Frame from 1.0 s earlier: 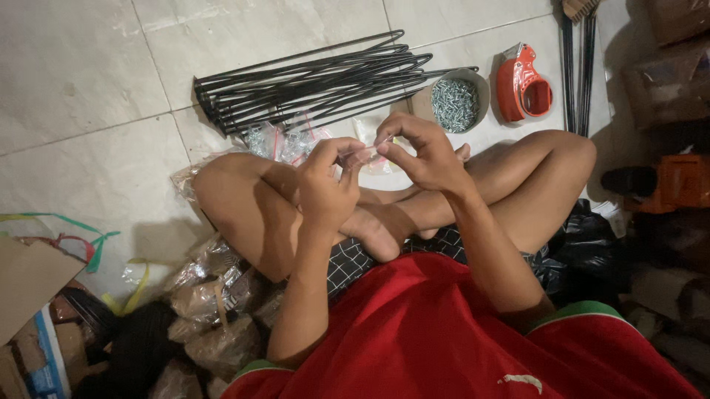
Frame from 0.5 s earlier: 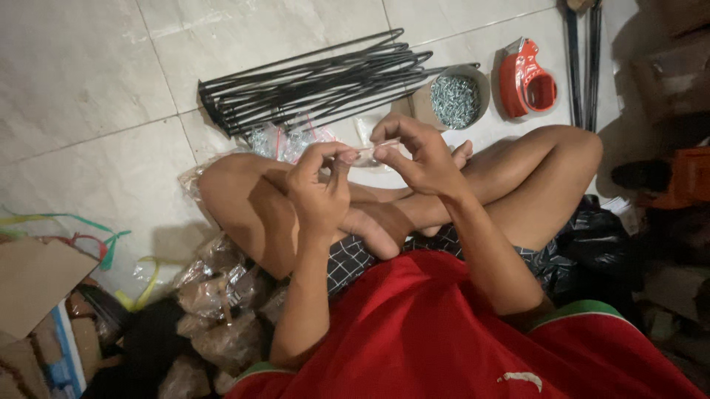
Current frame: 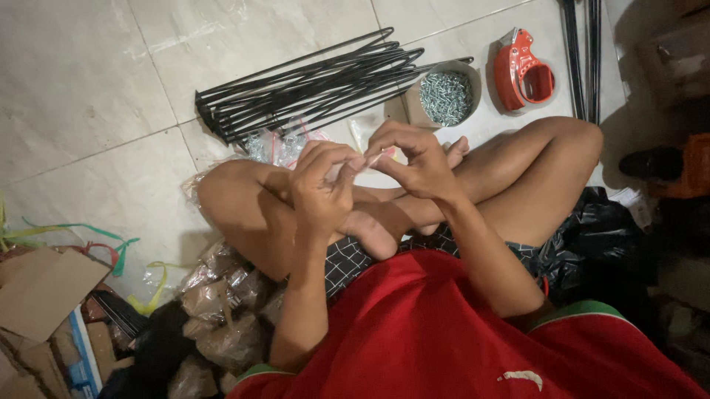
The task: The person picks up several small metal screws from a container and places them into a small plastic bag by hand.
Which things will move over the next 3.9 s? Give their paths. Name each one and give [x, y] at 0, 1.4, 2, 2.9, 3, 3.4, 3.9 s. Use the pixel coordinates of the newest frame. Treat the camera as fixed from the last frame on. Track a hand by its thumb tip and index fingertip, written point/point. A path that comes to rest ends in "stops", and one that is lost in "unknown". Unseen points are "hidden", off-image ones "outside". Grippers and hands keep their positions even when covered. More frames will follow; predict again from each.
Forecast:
small clear zip bag filled with screws: [365, 163] [314, 154] stops
small clear zip bag: hidden [393, 164] [428, 161] [425, 176] [421, 177] [412, 151] [418, 172]
left hand: [364, 155]/[359, 161] [360, 160]/[345, 148] [426, 161]/[429, 149] [432, 174]/[426, 174] [428, 175]/[422, 176] [412, 149]/[405, 152] [419, 180]/[433, 138]
right hand: [365, 162]/[365, 159] [404, 152]/[401, 147] [431, 136]/[442, 134] [425, 169]/[427, 172] [424, 168]/[427, 172] [419, 149]/[430, 150] [421, 168]/[427, 161]

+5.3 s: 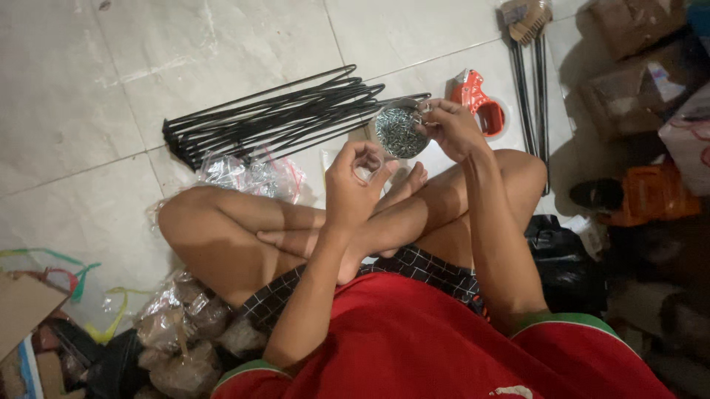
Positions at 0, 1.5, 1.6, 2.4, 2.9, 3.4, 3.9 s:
small clear zip bag: [365, 170] [367, 179] [371, 179] [371, 179] [368, 176] [364, 190] [351, 190]
handful of small metal screws: [424, 115] [424, 148] [429, 148] [439, 142] [428, 146] hidden hidden
left hand: [399, 164]/[377, 151] [389, 175]/[374, 165] [394, 175]/[379, 165] [394, 178]/[383, 165] [390, 171]/[377, 161] [388, 185]/[374, 171] [374, 186]/[362, 177]
right hand: [421, 114]/[419, 105] [445, 150]/[413, 123] [450, 154]/[422, 124] [447, 150]/[430, 119] [441, 140]/[424, 125] [382, 184]/[378, 185] [402, 119]/[399, 120]

